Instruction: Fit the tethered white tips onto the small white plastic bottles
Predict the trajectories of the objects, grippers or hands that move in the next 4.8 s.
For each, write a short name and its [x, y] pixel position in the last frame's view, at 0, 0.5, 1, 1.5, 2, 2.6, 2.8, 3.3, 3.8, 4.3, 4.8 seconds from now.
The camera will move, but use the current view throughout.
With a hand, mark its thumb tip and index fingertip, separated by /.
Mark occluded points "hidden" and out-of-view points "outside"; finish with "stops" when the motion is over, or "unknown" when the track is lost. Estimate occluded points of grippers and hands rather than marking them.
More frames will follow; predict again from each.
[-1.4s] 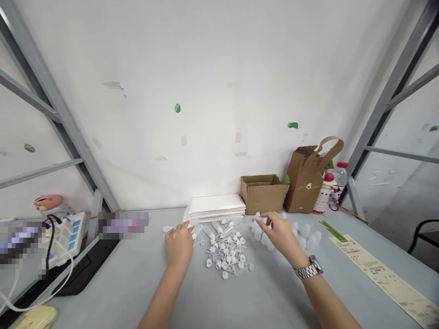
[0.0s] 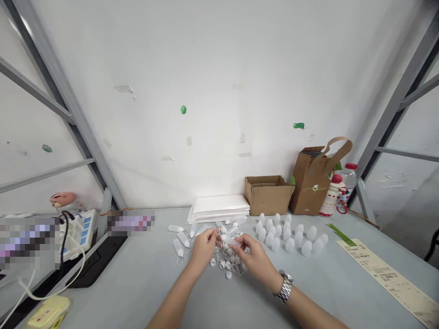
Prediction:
small white plastic bottle with tethered tip: [228, 240] [232, 243] [231, 241] [230, 241] [233, 239] [232, 245] [232, 244] [239, 236] [232, 243] [229, 245] [236, 241]
left hand: [219, 228]/[221, 242] [213, 225]/[218, 230] [225, 234]/[225, 249] [224, 234]/[228, 246] [224, 235]/[228, 243] [227, 237]/[231, 242] [227, 236]/[231, 246] [223, 235]/[224, 234] [226, 235]/[227, 250] [219, 232]/[221, 245] [214, 228]/[216, 235]
right hand: [232, 244]/[235, 248] [234, 244]/[233, 246] [236, 244]/[232, 240] [236, 242]/[230, 238] [235, 242]/[231, 240] [234, 248]/[231, 245] [237, 249]/[232, 245] [242, 240]/[237, 233] [234, 248]/[230, 243] [234, 252]/[231, 251] [237, 246]/[232, 238]

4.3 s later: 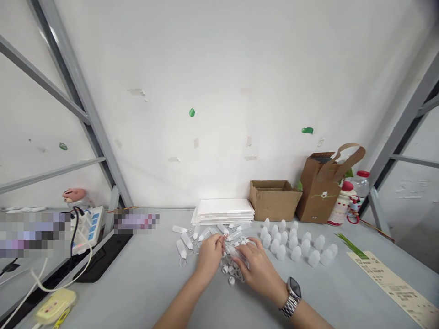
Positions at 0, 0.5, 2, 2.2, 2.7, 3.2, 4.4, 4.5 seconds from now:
small white plastic bottle with tethered tip: [233, 249] [240, 246] [285, 227] [285, 227] [284, 227] hidden hidden hidden
small white plastic bottle with tethered tip: [187, 240] [187, 240] hidden hidden [194, 231] [192, 219] [219, 237] [221, 236]
left hand: [223, 235]/[225, 249] [218, 230]/[219, 238] [192, 232]/[190, 228] [192, 233]/[190, 230] [191, 233]/[192, 228] [197, 217]/[197, 214] [218, 227]/[217, 226] [218, 227]/[217, 225]
right hand: [238, 257]/[234, 256] [241, 250]/[235, 242] [286, 225]/[288, 231] [285, 225]/[288, 232] [286, 216]/[287, 227] [253, 234]/[251, 240] [235, 254]/[240, 267] [238, 249]/[240, 259]

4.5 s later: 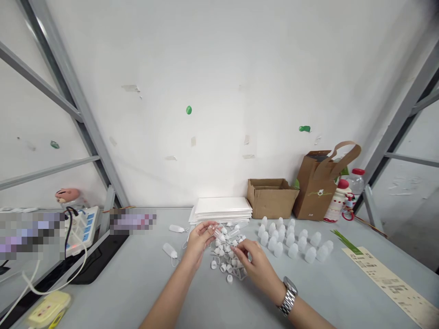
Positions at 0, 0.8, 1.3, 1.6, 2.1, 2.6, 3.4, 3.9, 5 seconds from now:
small white plastic bottle with tethered tip: [219, 235] [228, 238] [228, 240] [229, 238] [215, 229] [227, 238] [201, 222] [234, 244] [267, 222]
left hand: [216, 226]/[215, 224] [233, 240]/[229, 236] [231, 237]/[228, 233] [231, 237]/[229, 234] [217, 225]/[215, 225] [227, 231]/[225, 231] [202, 219]/[202, 218] [230, 235]/[232, 237] [191, 237]/[188, 237]
right hand: [236, 247]/[238, 257] [237, 242]/[241, 254] [235, 243]/[238, 250] [236, 242]/[239, 254] [234, 249]/[236, 251] [235, 246]/[234, 255] [233, 248]/[240, 262] [235, 248]/[232, 239] [268, 218]/[268, 225]

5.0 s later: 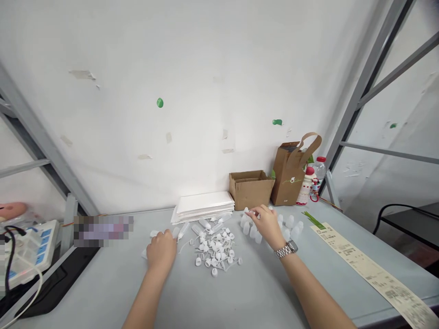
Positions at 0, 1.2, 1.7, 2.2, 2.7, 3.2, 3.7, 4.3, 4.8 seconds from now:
small white plastic bottle with tethered tip: [175, 233] [215, 239] [220, 235] [215, 236] [218, 239] stops
left hand: [173, 238]/[170, 239] [216, 243]/[216, 229] [212, 236]/[214, 243] [198, 226]/[201, 234] [217, 241]/[220, 242] [213, 236]/[215, 244] [208, 233]/[213, 244] [207, 231]/[212, 246] [210, 234]/[217, 232]
right hand: [248, 209]/[249, 215] [219, 237]/[217, 235] [225, 227]/[227, 238] [220, 236]/[219, 241] [223, 229]/[227, 244] [221, 235]/[218, 240] [219, 240]/[215, 235] [224, 242]/[218, 238] [218, 244]/[215, 237]

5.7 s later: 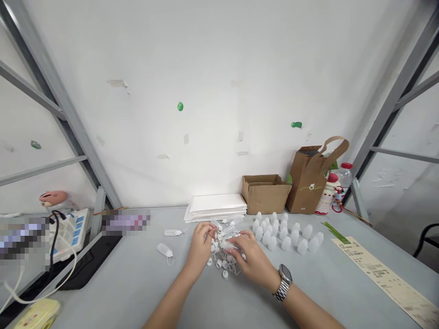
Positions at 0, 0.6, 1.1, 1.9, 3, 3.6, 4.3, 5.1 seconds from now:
small white plastic bottle with tethered tip: [227, 244] [228, 245] [252, 224] [267, 217] [262, 217] stops
small white plastic bottle with tethered tip: [171, 232] [171, 232] [171, 232] hidden hidden hidden [176, 232] [225, 236]
left hand: [215, 226]/[216, 239] [201, 226]/[207, 231] [199, 226]/[193, 224] [187, 233]/[184, 231] [187, 230]/[183, 224] [185, 231]/[181, 231] [185, 229]/[177, 228] [225, 241]/[224, 236]
right hand: [230, 249]/[226, 244] [232, 249]/[226, 244] [248, 224]/[247, 221] [267, 210]/[265, 212] [266, 214]/[263, 214] [280, 228]/[280, 233] [239, 248]/[241, 227] [235, 232]/[230, 229]

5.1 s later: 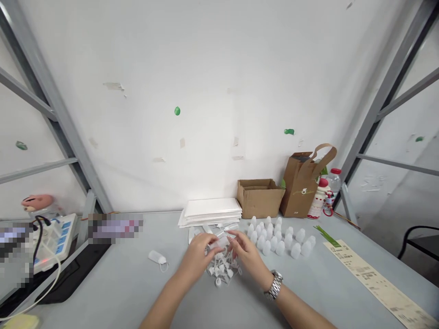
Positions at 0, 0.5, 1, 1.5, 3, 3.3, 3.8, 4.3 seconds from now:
left hand: [220, 246]/[219, 242] [215, 237]/[214, 249] [211, 232]/[211, 243] [228, 248]/[230, 245] [224, 251]/[227, 242] [226, 252]/[228, 246] [223, 250]/[226, 245] [223, 250]/[224, 245]
right hand: [230, 237]/[226, 234] [237, 230]/[234, 237] [228, 239]/[227, 242] [232, 234]/[230, 245] [232, 236]/[230, 235] [228, 241]/[231, 254] [228, 241]/[229, 252] [227, 242]/[227, 247]

